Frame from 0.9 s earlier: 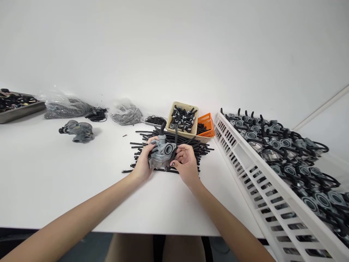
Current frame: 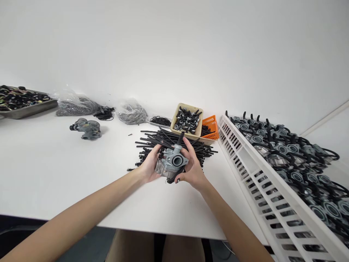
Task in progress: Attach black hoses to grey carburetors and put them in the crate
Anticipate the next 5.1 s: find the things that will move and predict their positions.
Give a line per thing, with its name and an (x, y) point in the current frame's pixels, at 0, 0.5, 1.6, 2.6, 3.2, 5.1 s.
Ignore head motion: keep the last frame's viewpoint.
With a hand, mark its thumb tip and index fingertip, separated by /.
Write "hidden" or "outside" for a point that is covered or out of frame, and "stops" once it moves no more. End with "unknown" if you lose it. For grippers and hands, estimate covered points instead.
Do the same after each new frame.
grey carburetor: (172, 162) (169, 150) (166, 148) (166, 149) (172, 152) (210, 152)
long black hose: (174, 153) (169, 162) (171, 150) (172, 153) (174, 156) hidden
left hand: (165, 144)/(176, 152) (168, 144)/(166, 136) (169, 145)/(162, 135) (169, 146)/(163, 136) (174, 151)/(170, 139) unknown
right hand: (174, 182)/(183, 136) (181, 154)/(188, 141) (178, 160)/(178, 161) (183, 158)/(179, 162) (176, 159)/(179, 142) (206, 171)/(220, 154)

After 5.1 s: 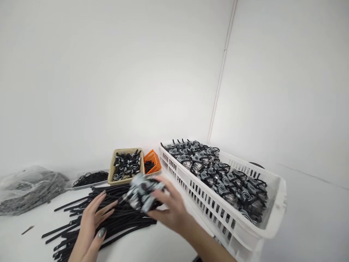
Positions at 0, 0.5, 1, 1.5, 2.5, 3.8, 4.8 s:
grey carburetor: (143, 193) (219, 157) (202, 168) (202, 167) hidden hidden hidden
right hand: (146, 211)/(147, 191) (218, 165)/(214, 148) (201, 173)/(195, 162) (199, 170)/(198, 158) (132, 168)/(122, 161) unknown

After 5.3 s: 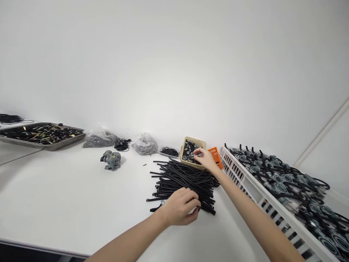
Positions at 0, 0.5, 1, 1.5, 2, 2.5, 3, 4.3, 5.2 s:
metal cap with black elbow: (195, 154) (177, 180) (176, 210) stops
metal cap with black elbow: hidden hidden hidden hidden hidden hidden (187, 147) (155, 204) (155, 204)
metal cap with black elbow: hidden hidden hidden hidden hidden hidden hidden (195, 182) (235, 228)
left hand: (197, 207)/(200, 207) (212, 247)/(210, 240) outside/(212, 250) (211, 248)/(210, 244) (210, 245)/(210, 242) (212, 247)/(211, 241) (211, 249)/(212, 239) (204, 230)/(207, 230) (115, 173)/(106, 173)
right hand: (194, 157)/(193, 156) (178, 183)/(171, 176) (197, 163)/(190, 156) (194, 164)/(193, 163) (196, 162)/(188, 156) (193, 157)/(189, 148) (185, 150)/(187, 142) (194, 184)/(191, 183) (235, 231)/(229, 224)

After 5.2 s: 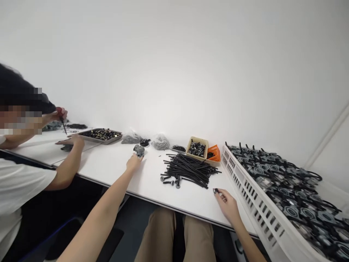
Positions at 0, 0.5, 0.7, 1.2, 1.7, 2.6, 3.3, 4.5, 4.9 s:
grey carburetor: (139, 151) (142, 149) (147, 158) (199, 187) (201, 189) stops
metal cap with black elbow: (217, 191) (222, 187) (221, 188) (231, 186) (212, 185) (210, 184) (209, 184) (207, 181) (207, 181)
left hand: (142, 155)/(137, 156) (143, 152)/(139, 157) (144, 157)/(141, 165) (198, 180)/(191, 188) (205, 189)/(200, 177) (206, 197)/(199, 173) (205, 196)/(199, 172) (204, 194)/(200, 175) (204, 194)/(201, 176)
right hand: (215, 191)/(214, 191) (220, 186)/(217, 187) (219, 187)/(217, 188) (227, 186)/(223, 185) (210, 184)/(206, 178) (209, 185)/(205, 179) (209, 185)/(205, 178) (205, 185)/(206, 179) (207, 187)/(206, 180)

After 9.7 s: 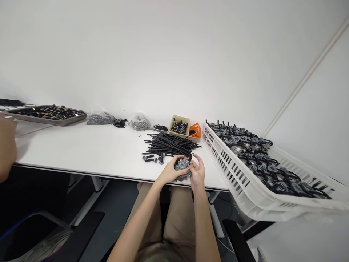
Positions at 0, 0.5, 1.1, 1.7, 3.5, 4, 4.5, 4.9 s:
grey carburetor: (182, 168) (182, 168) (182, 168) (182, 168) (173, 157) (172, 157) (170, 157) (166, 155)
long black hose: hidden hidden hidden hidden (207, 163) (197, 164) (200, 170) (207, 174)
metal cap with black elbow: (190, 158) (190, 157) (190, 157) (191, 158) (169, 147) (167, 148) (165, 148) (160, 147)
left hand: (188, 171)/(186, 158) (188, 171)/(186, 157) (187, 170)/(186, 157) (187, 170)/(185, 157) (169, 150)/(169, 152) unknown
right hand: (188, 162)/(193, 155) (191, 159)/(190, 156) (189, 160)/(192, 156) (195, 159)/(195, 155) (230, 162)/(237, 156) (193, 160)/(210, 152) (186, 161)/(184, 160) (234, 161)/(248, 155)

